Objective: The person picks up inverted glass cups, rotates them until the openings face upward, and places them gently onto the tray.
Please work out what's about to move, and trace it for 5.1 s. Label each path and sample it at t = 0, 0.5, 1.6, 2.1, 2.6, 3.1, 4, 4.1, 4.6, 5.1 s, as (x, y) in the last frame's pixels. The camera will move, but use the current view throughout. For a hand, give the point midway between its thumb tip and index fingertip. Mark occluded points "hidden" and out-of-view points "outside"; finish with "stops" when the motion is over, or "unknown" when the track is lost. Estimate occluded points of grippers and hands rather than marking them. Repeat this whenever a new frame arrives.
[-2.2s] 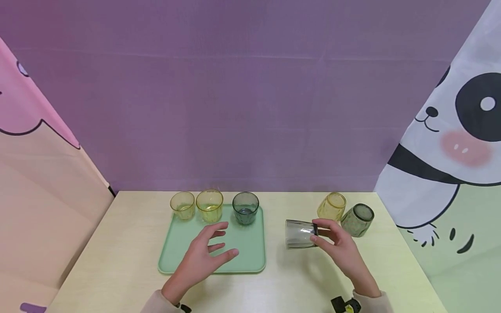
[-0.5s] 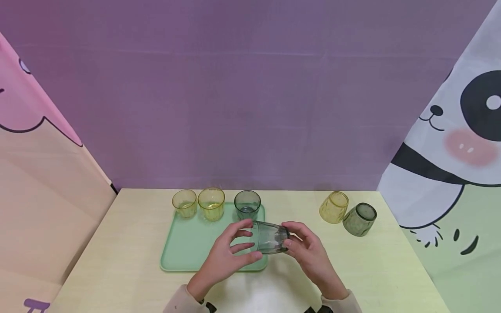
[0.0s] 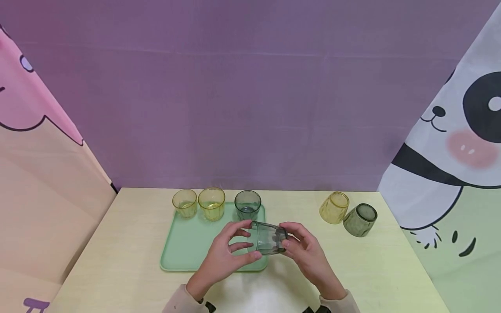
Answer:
small gray glass cup: (268, 238) (258, 239) (222, 239) (202, 235) (187, 232) (181, 230) (180, 229) stops
left hand: (250, 234) (244, 235) (218, 234) (199, 230) (183, 227) (176, 225) (179, 221) (183, 220) (200, 230) (208, 237)
right hand: (274, 232) (271, 234) (285, 232) (295, 228) (308, 224) (325, 218) (348, 215) (349, 213) (349, 212) (348, 208)

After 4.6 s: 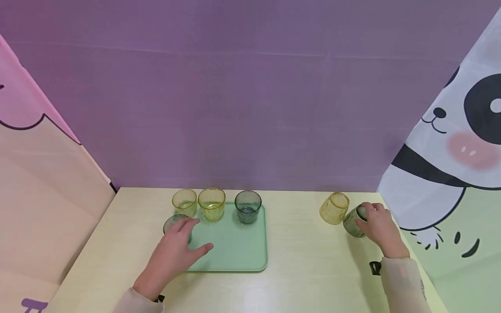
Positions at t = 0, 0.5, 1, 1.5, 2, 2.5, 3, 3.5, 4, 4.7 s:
large gray-green glass cup: (356, 222) (356, 222) (354, 225) (343, 228) (331, 230) (314, 232) (300, 234) (285, 236) (276, 237) (266, 237)
left hand: (200, 230) (209, 238) (211, 239) (214, 237) (217, 235) (219, 234) (222, 234) (229, 235) (237, 233) (245, 233)
right hand: (349, 212) (348, 209) (347, 212) (338, 215) (329, 217) (317, 222) (305, 225) (293, 228) (284, 229) (275, 229)

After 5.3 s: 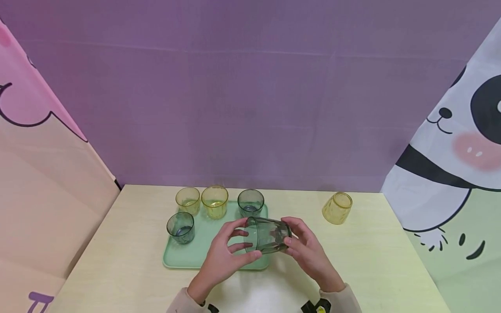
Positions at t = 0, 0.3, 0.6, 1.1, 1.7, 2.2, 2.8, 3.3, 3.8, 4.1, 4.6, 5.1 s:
large gray-green glass cup: (267, 236) (264, 236) (255, 235) (239, 235) (225, 231) (221, 228) (220, 225) (218, 224) (213, 224) stops
left hand: (248, 232) (246, 232) (238, 232) (228, 230) (218, 225) (215, 223) (212, 220) (210, 219) (216, 217) (221, 219) (231, 223) (239, 225)
right hand: (275, 227) (275, 228) (279, 226) (286, 226) (292, 228) (294, 227) (300, 225) (307, 221) (311, 219) (315, 214) (324, 201) (325, 194)

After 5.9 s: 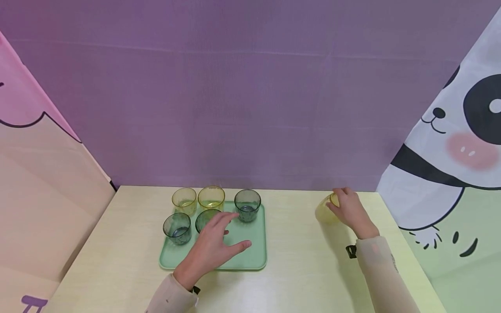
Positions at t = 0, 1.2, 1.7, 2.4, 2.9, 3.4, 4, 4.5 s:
yellow glass cup: (328, 209) (307, 217) (297, 223) (284, 228) (276, 231) (271, 232) (270, 233) (257, 229)
left hand: (238, 226) (236, 226) (236, 226) (242, 226) (246, 228) (248, 228) (248, 229) (242, 225)
right hand: (322, 196) (307, 207) (302, 212) (291, 216) (284, 219) (279, 222) (276, 223) (285, 221)

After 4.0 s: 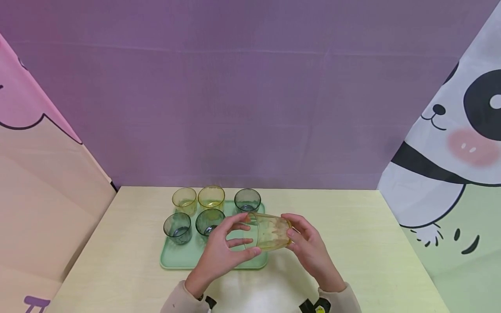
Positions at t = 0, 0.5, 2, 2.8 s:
yellow glass cup: (268, 231) (256, 228) (248, 225) (247, 226)
right hand: (276, 222) (285, 220) (291, 235) (289, 236)

